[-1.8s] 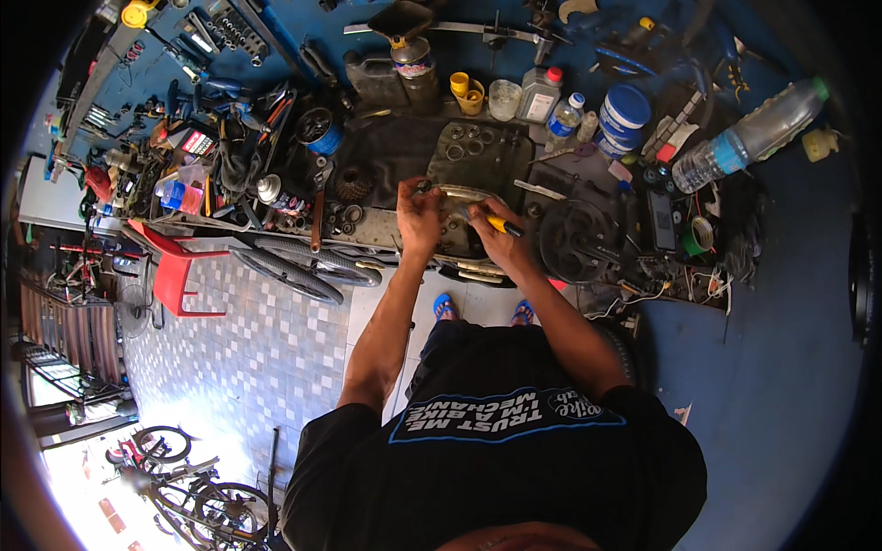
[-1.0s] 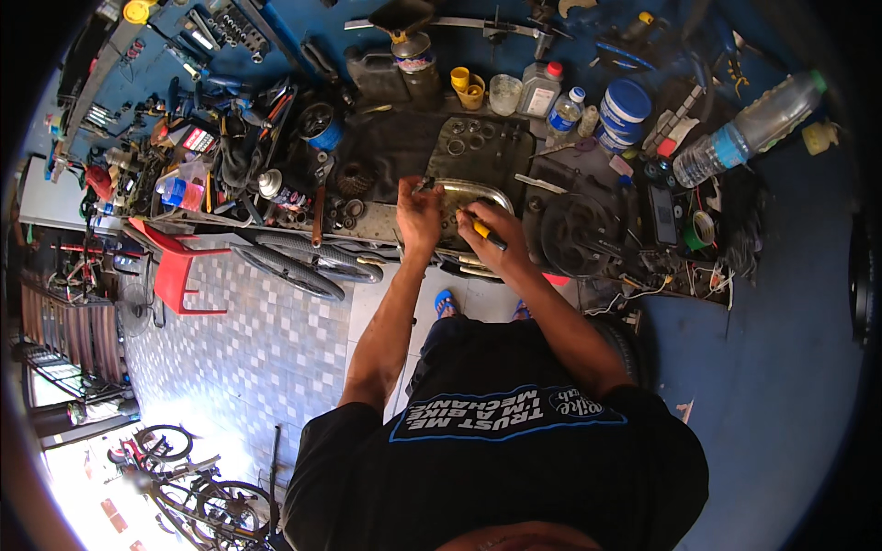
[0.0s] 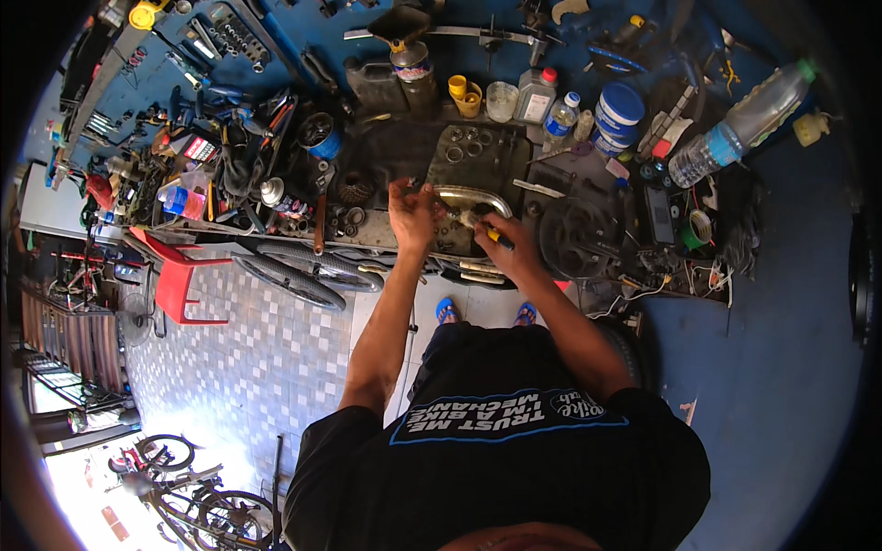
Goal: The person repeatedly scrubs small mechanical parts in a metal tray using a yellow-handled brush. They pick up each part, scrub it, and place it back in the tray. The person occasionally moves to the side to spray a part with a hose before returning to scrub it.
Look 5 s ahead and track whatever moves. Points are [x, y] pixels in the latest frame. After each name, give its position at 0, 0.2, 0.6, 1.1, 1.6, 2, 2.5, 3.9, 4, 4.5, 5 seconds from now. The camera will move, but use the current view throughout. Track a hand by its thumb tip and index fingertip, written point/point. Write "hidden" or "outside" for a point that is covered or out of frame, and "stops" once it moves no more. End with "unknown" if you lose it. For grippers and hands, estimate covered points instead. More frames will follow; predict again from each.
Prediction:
yellow-handled brush: [487, 230] [495, 231] [507, 229] [493, 216] [493, 220] [480, 229] [500, 209] [496, 221] [493, 220] [482, 225] [487, 239]
small dark metal axle: [422, 191] [424, 188] [438, 188] [428, 192] [426, 188] [419, 193] [423, 187] [449, 226] [450, 221] [444, 222] [454, 198]
left hand: [429, 185]/[413, 180] [431, 185]/[420, 174] [439, 194]/[433, 182] [437, 193]/[429, 190] [436, 187]/[424, 188] [428, 189]/[420, 192] [431, 191]/[428, 182] [449, 221]/[455, 219] [449, 220]/[454, 220] [445, 217]/[452, 217] [458, 205]/[456, 194]
right hand: [473, 231]/[479, 221] [481, 232]/[484, 219] [489, 223]/[495, 224] [475, 201]/[474, 210] [471, 208]/[474, 212] [468, 228]/[477, 224] [477, 204]/[483, 210] [481, 219]/[487, 217] [473, 217]/[477, 213] [465, 217]/[471, 214] [505, 242]/[492, 220]

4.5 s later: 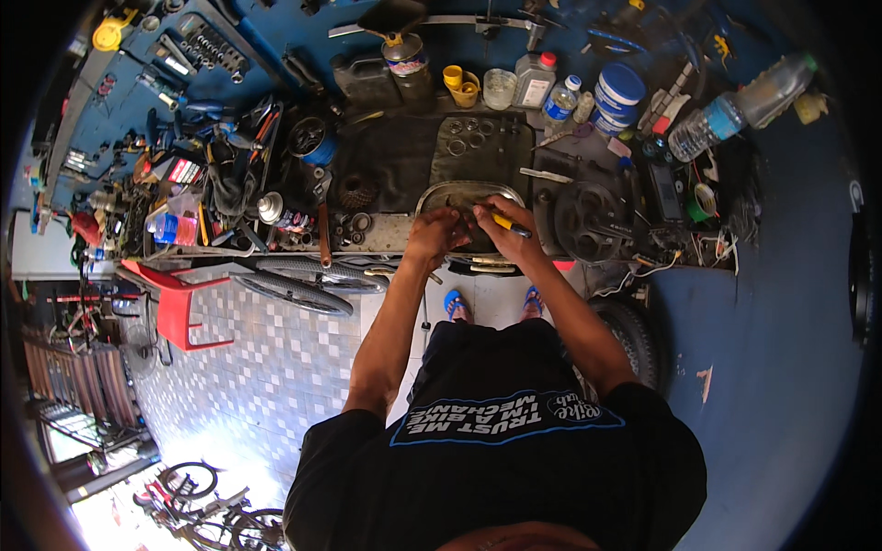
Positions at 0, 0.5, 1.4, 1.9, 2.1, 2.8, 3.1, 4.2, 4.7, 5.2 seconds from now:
yellow-handled brush: [499, 219] [502, 231] [501, 242] stops
small dark metal axle: [455, 218] [466, 193] [452, 205] [325, 404] [332, 466] [312, 447] [305, 442] [302, 443] stops
metal air blow gun with hose: hidden hidden hidden [430, 234] [437, 204] [310, 261] [319, 416] [304, 451] [304, 452] [313, 458]
left hand: [456, 213]/[463, 211] [471, 200]/[467, 189] [457, 205]/[450, 198] [318, 402]/[317, 395] [326, 461]/[323, 455] [314, 449]/[313, 444] [308, 443]/[307, 440] [303, 440]/[302, 440] [299, 443]/[300, 440] [291, 448]/[292, 442]
right hand: [480, 211]/[485, 208] [519, 232]/[503, 211] [529, 300]/[523, 287] [416, 259]/[424, 247] [419, 218]/[435, 214] [319, 285]/[324, 261] [319, 420]/[323, 404] [309, 454]/[313, 443] [308, 458]/[313, 447] [315, 458]/[320, 450]

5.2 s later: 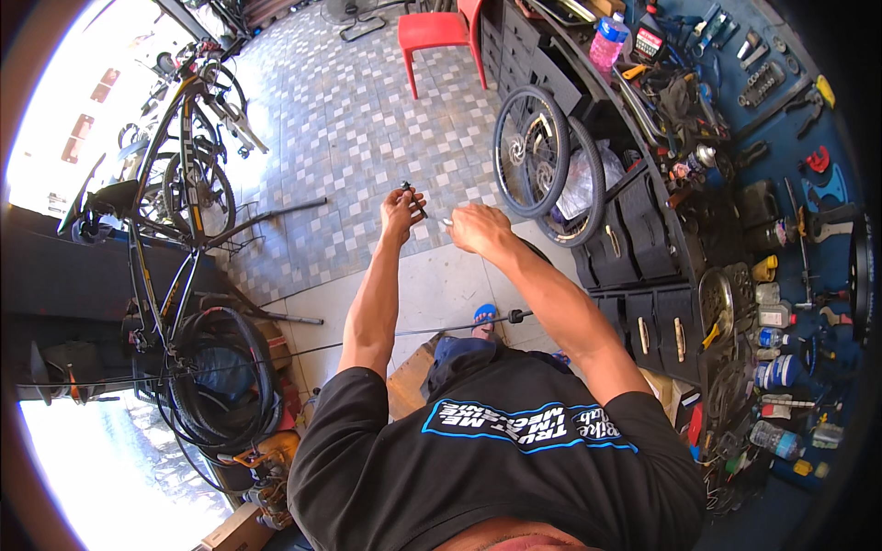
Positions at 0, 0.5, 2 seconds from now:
metal air blow gun with hose: [449, 223] [452, 222] [462, 205]
left hand: [408, 190]/[412, 190] [411, 195]/[417, 196] [424, 194]/[432, 197]

